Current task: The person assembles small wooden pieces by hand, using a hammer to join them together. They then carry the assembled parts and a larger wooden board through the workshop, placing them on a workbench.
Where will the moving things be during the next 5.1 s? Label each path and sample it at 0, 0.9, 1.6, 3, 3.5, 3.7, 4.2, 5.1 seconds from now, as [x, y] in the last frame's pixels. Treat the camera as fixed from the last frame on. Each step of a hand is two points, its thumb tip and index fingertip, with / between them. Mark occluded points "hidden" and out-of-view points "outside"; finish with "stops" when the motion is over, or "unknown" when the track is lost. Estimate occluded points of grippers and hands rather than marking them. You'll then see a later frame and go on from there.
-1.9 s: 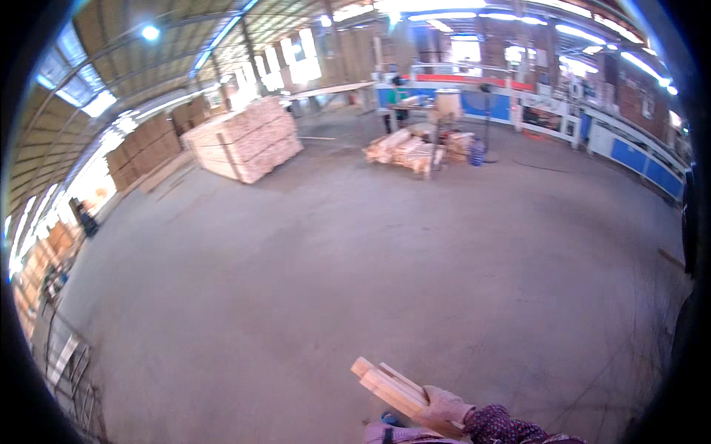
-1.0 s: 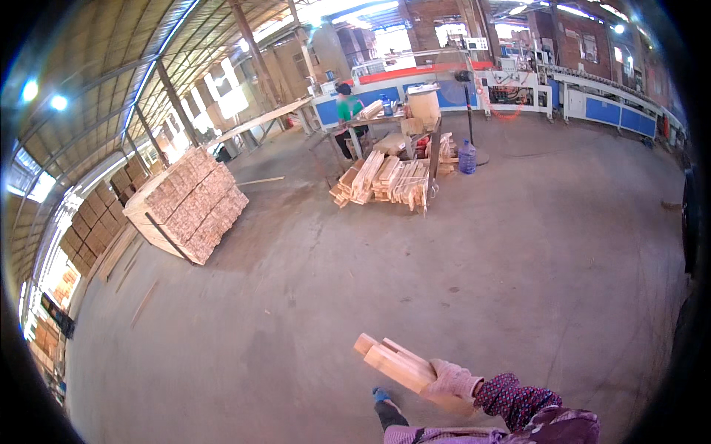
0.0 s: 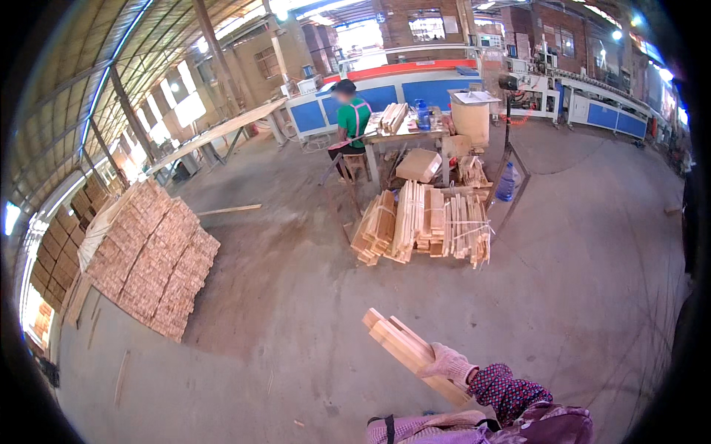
bundle of short wooden slats: [416, 353] [333, 217] [327, 155] [379, 117] [366, 112] stops
small wooden block: [328, 394] [261, 276] [263, 224] [304, 158] [298, 175] [298, 172] [298, 145] [297, 159]
left hand: [360, 443]/[354, 441] [260, 275]/[258, 281] [265, 222]/[263, 227] [303, 158]/[301, 161] [298, 173]/[295, 179] [298, 169]/[297, 176] [297, 145]/[298, 149] [301, 159]/[300, 162]
right hand: [419, 374]/[430, 353] [327, 220]/[342, 219] [323, 154]/[335, 157] [382, 118]/[385, 114] [369, 135]/[371, 135] [336, 147]/[338, 148] [297, 143]/[298, 146] [373, 139]/[379, 139]

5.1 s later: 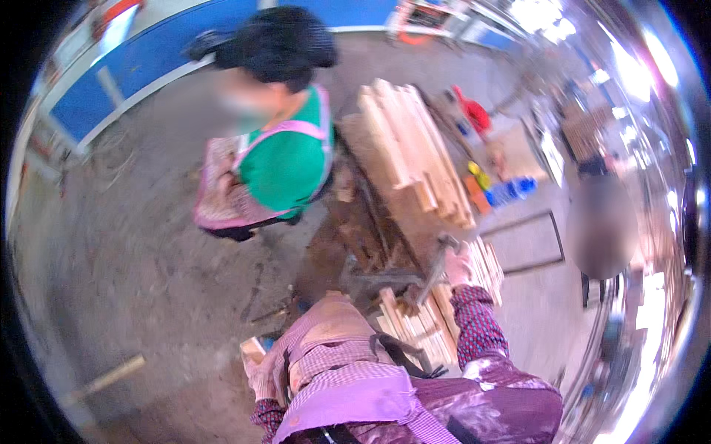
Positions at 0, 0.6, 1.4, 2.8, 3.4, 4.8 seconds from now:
small wooden block: [253, 350] [253, 355] [195, 430] outside outside hidden
hammer: [438, 264] [439, 253] [239, 345] [92, 399] [67, 392] hidden
left hand: [274, 351]/[265, 348] [267, 359]/[252, 355] [216, 417]/[208, 419] outside outside unknown
right hand: [448, 250]/[455, 244] [430, 269]/[434, 265] [258, 335]/[262, 338] [103, 394]/[107, 389] [76, 389]/[75, 383] unknown

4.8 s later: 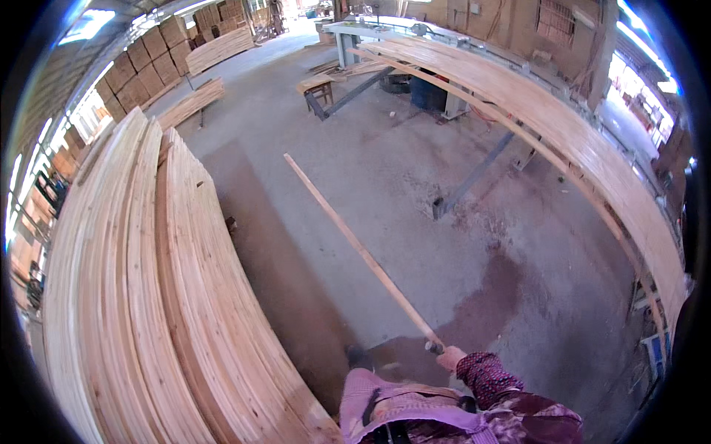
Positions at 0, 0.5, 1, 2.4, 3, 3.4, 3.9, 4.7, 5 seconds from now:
small wooden block: hidden [263, 279] [236, 271] [274, 163] [288, 168] [295, 167] stops
hammer: [437, 349] [402, 312] [323, 193] [305, 175] [303, 177] [306, 178] [297, 165] [290, 159] [299, 159]
long thin wooden strip: [378, 272] [378, 272] [378, 272] [316, 180] [312, 180] [314, 182] [308, 184] stops
left hand: [329, 421]/[324, 418] [258, 278]/[260, 284] [240, 267]/[243, 269] [272, 165]/[273, 167] [286, 167]/[288, 168] [288, 169]/[287, 170] [277, 178]/[277, 181] [280, 153]/[283, 157] [283, 153]/[286, 157]
right hand: [441, 360]/[445, 360] [398, 321]/[404, 321] [321, 196]/[327, 201] [301, 176]/[308, 177] [300, 176]/[309, 177] [303, 178]/[311, 178] [294, 164]/[295, 169] [288, 158]/[293, 162] [295, 160]/[300, 163]

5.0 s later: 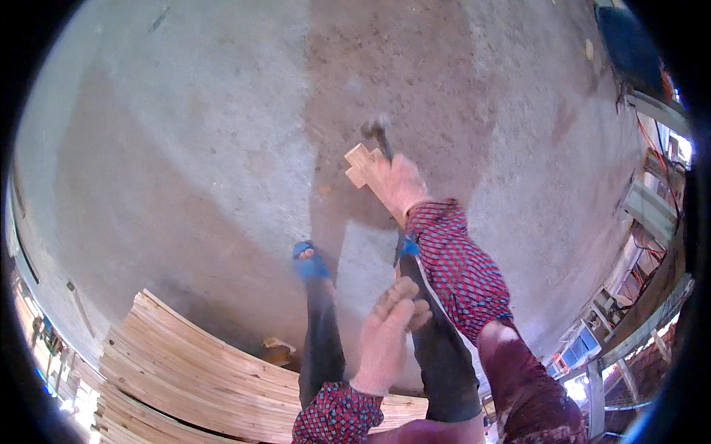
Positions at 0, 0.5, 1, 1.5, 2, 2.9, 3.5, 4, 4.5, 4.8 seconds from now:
small wooden block: [361, 171] [361, 171] [361, 171] [361, 171] [361, 171] [361, 171] [361, 171] [364, 166] [315, 107] [332, 103]
hammer: [381, 139] [352, 156] [356, 147] [430, 196] [421, 202] [418, 197] [420, 200] [421, 201] [430, 208] [428, 208]
splintered wood fragment: hidden hidden hidden hidden [347, 151] [344, 148] [322, 201] [314, 187] [302, 168] [294, 154]
left hand: [402, 301]/[403, 284] [400, 288]/[402, 273] [390, 275]/[392, 263] [353, 164]/[334, 137] [353, 172]/[346, 136] [351, 164]/[341, 147] [332, 195]/[318, 183] [350, 189]/[335, 161] [290, 110]/[284, 95] [317, 122]/[313, 123]
right hand: [376, 162]/[389, 164] [361, 175]/[379, 168] [362, 166]/[378, 169] [425, 208]/[426, 220] [415, 224]/[417, 228] [418, 226]/[417, 220] [414, 224]/[418, 226] [414, 227]/[418, 228] [426, 221]/[429, 230] [419, 227]/[415, 234]

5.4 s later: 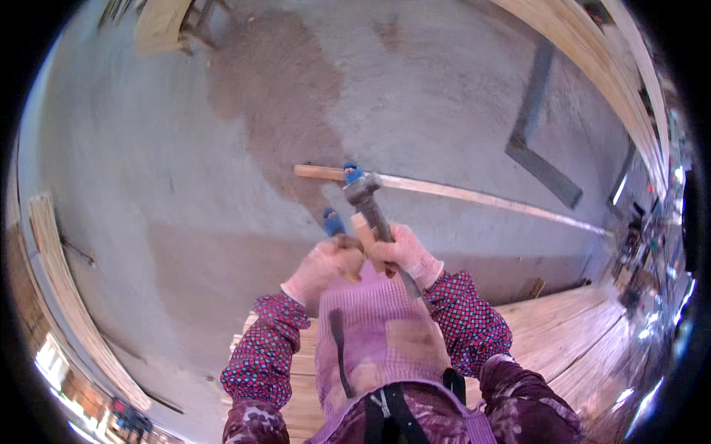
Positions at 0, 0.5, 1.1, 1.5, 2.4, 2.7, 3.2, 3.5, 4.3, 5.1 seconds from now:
small wooden block: [366, 236] [488, 305] [562, 327] [581, 323] [607, 308] [608, 303] [613, 296] [623, 286] [633, 268] [637, 251]
hammer: [375, 218] [475, 274] [548, 305] [568, 312] [597, 301] [599, 301] [605, 295] [615, 284] [626, 268] [619, 259]
splintered wood fragment: [349, 270] [503, 270] [589, 293] [607, 295] [618, 283] [616, 280] hidden hidden hidden hidden
left hand: [363, 256]/[367, 244] [493, 284]/[512, 238] [585, 295]/[593, 288] [607, 295]/[611, 289] [620, 281]/[620, 281] [618, 282]/[616, 278] [621, 232]/[621, 227] [629, 224]/[627, 222] [630, 265]/[628, 267] [635, 248]/[633, 250]
right hand: [366, 244]/[370, 244] [480, 299]/[465, 301] [550, 324]/[541, 319] [570, 322]/[566, 317] [601, 306]/[599, 303] [601, 304]/[599, 301] [607, 296]/[605, 295] [618, 285]/[616, 284] [630, 268]/[628, 267] [618, 258]/[618, 260]

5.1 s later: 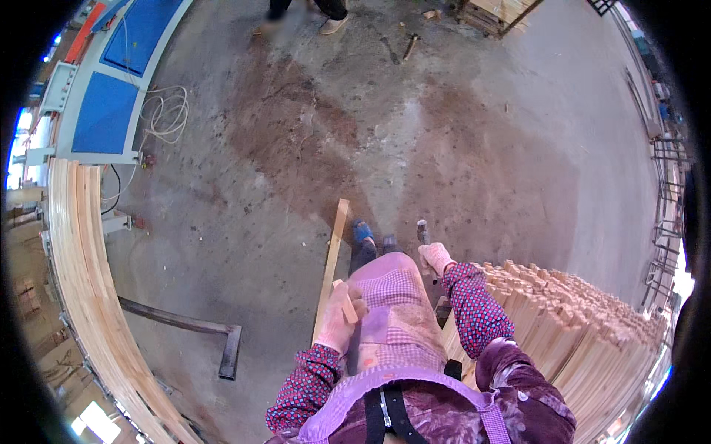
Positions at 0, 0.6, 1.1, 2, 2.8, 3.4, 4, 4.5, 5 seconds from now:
small wooden block: [345, 302] [341, 222] [327, 146] outside outside hidden outside outside outside
hammer: [425, 241] [405, 163] [412, 78] [412, 78] [412, 78] [412, 78] [412, 78] [412, 78] hidden
left hand: [341, 286]/[351, 291] [338, 208]/[339, 216] [324, 134]/[325, 141] outside unknown
right hand: [416, 255]/[422, 261] [408, 173]/[409, 173] [423, 120]/[425, 121] outside outside outside outside outside outside

